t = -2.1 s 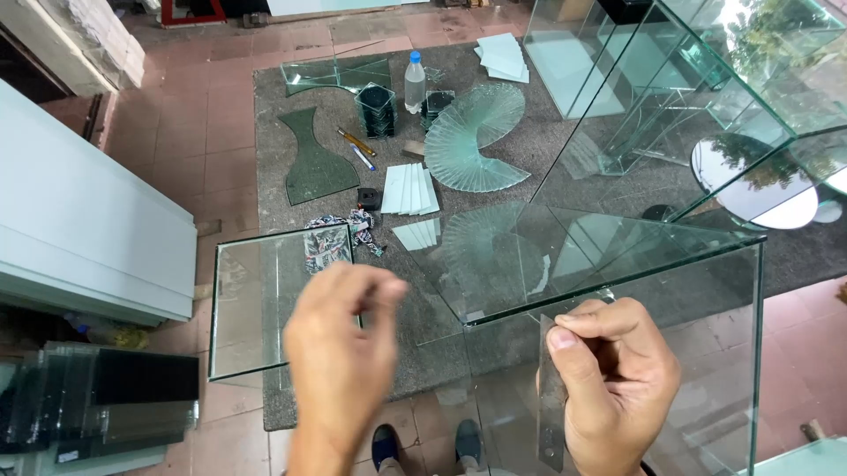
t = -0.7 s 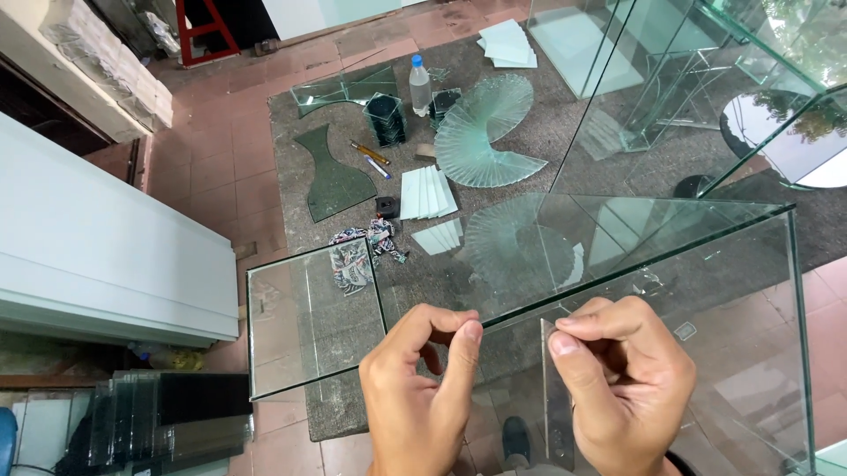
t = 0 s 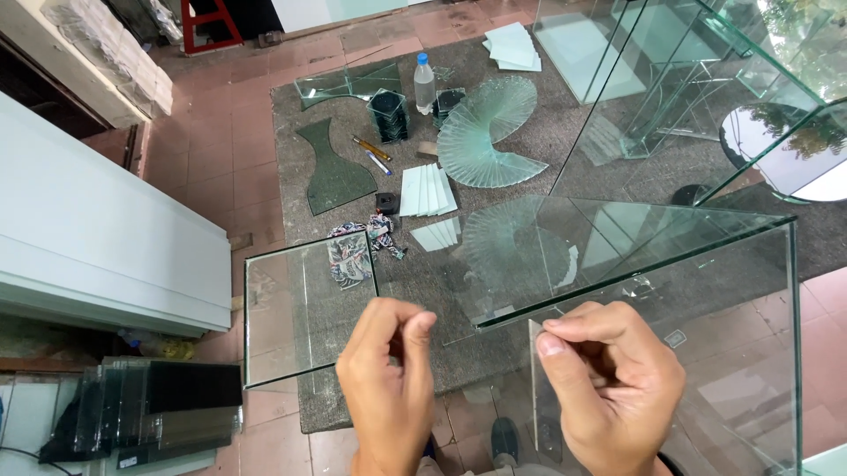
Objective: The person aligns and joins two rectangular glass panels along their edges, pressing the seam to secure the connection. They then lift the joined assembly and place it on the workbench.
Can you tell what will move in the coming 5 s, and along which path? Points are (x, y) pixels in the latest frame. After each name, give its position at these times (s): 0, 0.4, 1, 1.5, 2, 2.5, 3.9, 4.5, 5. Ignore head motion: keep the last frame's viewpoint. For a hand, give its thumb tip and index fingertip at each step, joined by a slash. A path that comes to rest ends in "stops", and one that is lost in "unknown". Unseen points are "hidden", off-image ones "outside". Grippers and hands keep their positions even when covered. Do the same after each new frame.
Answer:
metal utility knife blade: (544, 391) (512, 399) (505, 393) (506, 397) (512, 401) (517, 404) stops
left hand: (421, 311)/(427, 336) (464, 334)/(471, 320) (465, 330)/(469, 326) (465, 332)/(470, 333) (470, 339)/(473, 337) (473, 343)/(475, 341) stops
right hand: (546, 335)/(554, 339) (502, 337)/(503, 343) (494, 332)/(499, 342) (488, 335)/(489, 342) (494, 338)/(498, 349) (505, 340)/(505, 347) (501, 342)/(503, 353) stops

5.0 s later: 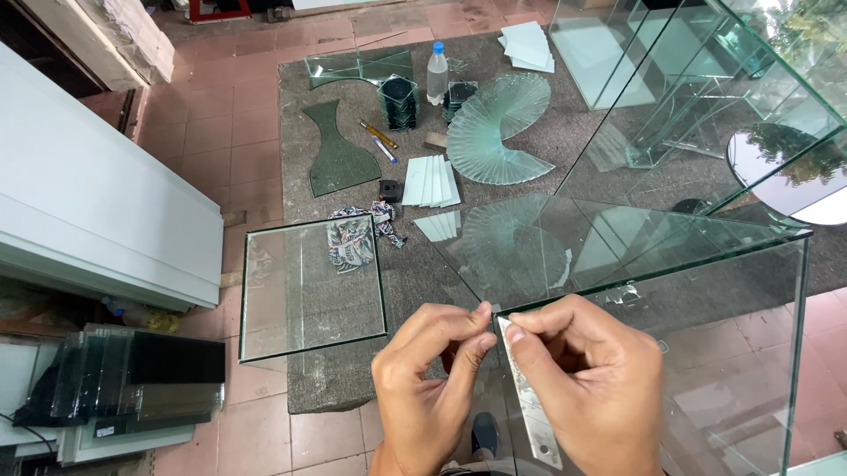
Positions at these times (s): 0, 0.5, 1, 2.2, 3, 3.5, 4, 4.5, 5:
metal utility knife blade: (529, 394) (533, 393) (567, 390) (530, 380) (531, 386) (540, 391) (529, 394) stops
left hand: (488, 330)/(491, 325) (489, 330)/(490, 323) (494, 313)/(489, 333) (488, 327)/(492, 325) (492, 330)/(494, 331) (495, 334)/(495, 334) (494, 338)/(496, 340) (496, 350)/(494, 352) (499, 355)/(497, 360)
right hand: (513, 327)/(516, 341) (515, 329)/(519, 336) (565, 324)/(570, 326) (517, 323)/(520, 324) (512, 325)/(515, 329) (518, 326)/(519, 332) (506, 331)/(507, 339) (515, 326)/(518, 339) (517, 326)/(520, 339)

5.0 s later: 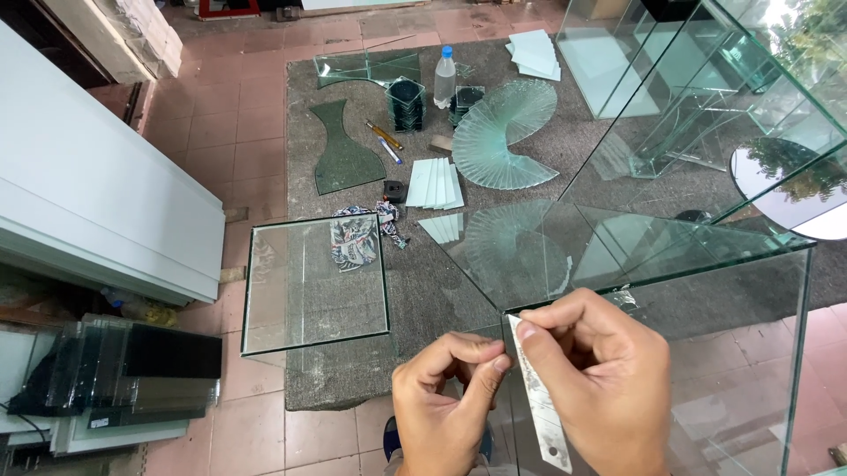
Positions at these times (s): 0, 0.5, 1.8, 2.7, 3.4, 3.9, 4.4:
metal utility knife blade: (539, 394) (545, 395) (570, 389) (587, 368) (580, 364) (579, 368) (566, 376)
left hand: (505, 354)/(503, 358) (496, 349)/(493, 358) (492, 326)/(453, 324) (340, 283)/(334, 300) (381, 307)/(383, 298) (435, 320)/(442, 361) (473, 296)/(491, 300)
right hand: (524, 326)/(527, 339) (538, 328)/(540, 333) (580, 330)/(580, 333) (606, 320)/(610, 324) (604, 307)/(608, 315) (600, 315)/(607, 317) (581, 327)/(587, 318)

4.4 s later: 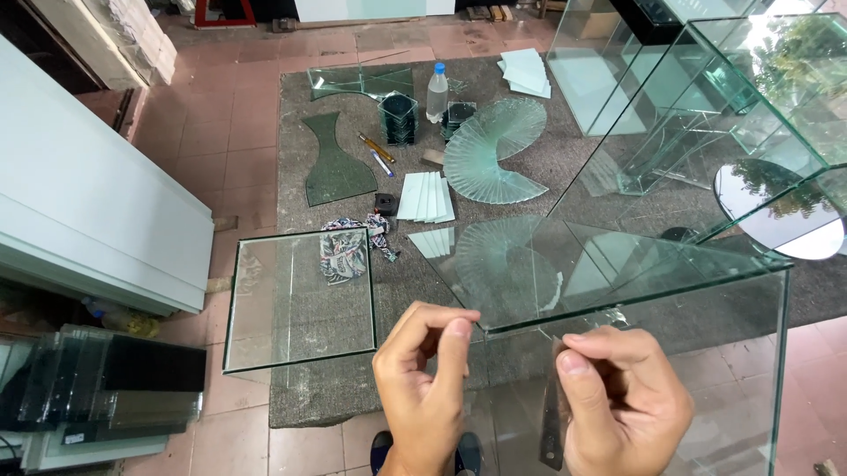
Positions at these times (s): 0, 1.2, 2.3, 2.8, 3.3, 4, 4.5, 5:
metal utility knife blade: (553, 403) (568, 383) (540, 355) (539, 352) (532, 355) (531, 360) (527, 359) (527, 367)
left hand: (459, 320)/(478, 325) (510, 372)/(487, 334) (503, 357)/(485, 325) (504, 357)/(486, 326) (508, 362)/(490, 330) (509, 368)/(491, 336) (510, 370)/(491, 336) (515, 376)/(493, 347)
right hand: (568, 353)/(574, 344) (551, 328)/(552, 319) (522, 311)/(517, 317) (523, 313)/(517, 315) (523, 324)/(517, 329) (524, 328)/(522, 336) (519, 328)/(513, 335) (523, 335)/(520, 343)

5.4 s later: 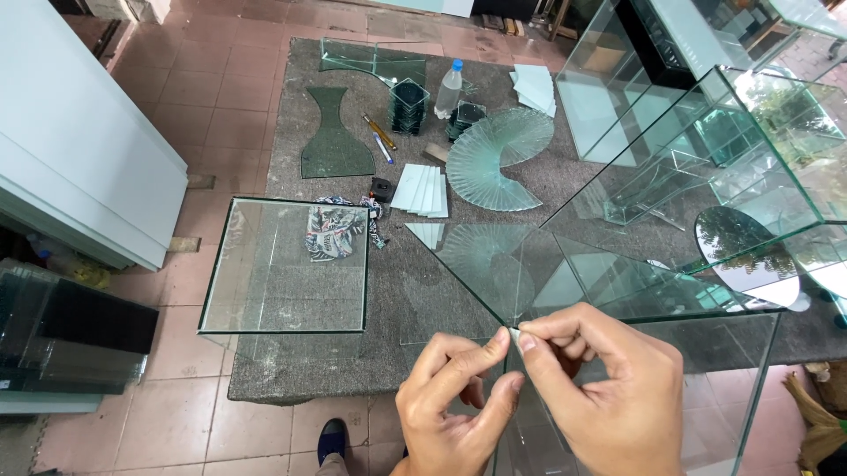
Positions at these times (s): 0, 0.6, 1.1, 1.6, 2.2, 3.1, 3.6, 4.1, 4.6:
metal utility knife blade: (532, 364) (594, 390) (594, 381) (582, 351) (583, 367) (531, 311) (538, 373) (539, 390) (539, 382)
left hand: (520, 371)/(504, 340) (517, 320)/(506, 328) (448, 305)/(428, 329) (523, 396)/(497, 334) (503, 385)/(501, 356) (524, 459)/(522, 382) (546, 468)/(537, 445) (542, 470)/(538, 456) (542, 470)/(536, 459)
right hand: (530, 333)/(526, 341) (592, 325)/(584, 331) (594, 322)/(586, 325) (602, 295)/(598, 294) (598, 315)/(597, 312) (523, 306)/(509, 305) (520, 364)/(540, 370) (515, 378)/(542, 384) (524, 377)/(550, 379)

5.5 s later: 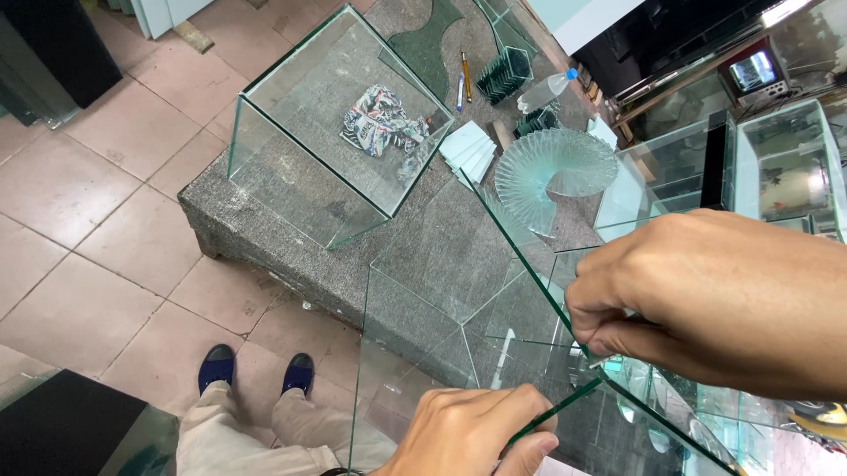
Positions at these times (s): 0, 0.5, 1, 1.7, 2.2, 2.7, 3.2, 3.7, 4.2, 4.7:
metal utility knife blade: (600, 358) (609, 364) (667, 293) (733, 410) outside (561, 341) (574, 343) (558, 361) stops
left hand: (550, 432)/(530, 427) (546, 441)/(529, 432) (546, 445)/(548, 400) (580, 418)/(599, 401) (612, 468)/outside (557, 333)/(542, 367) (575, 337)/(557, 374) (588, 352)/(579, 380) (585, 353)/(578, 384) (587, 358)/(574, 387)
right hand: (596, 336)/(631, 353) (604, 342)/(632, 356) (667, 285)/(646, 284) (743, 409)/(729, 396) outside/(546, 461) (709, 409)/(666, 393) (697, 418)/(657, 407) (695, 426)/(653, 414) (686, 416)/(644, 411) (686, 421)/(640, 415)

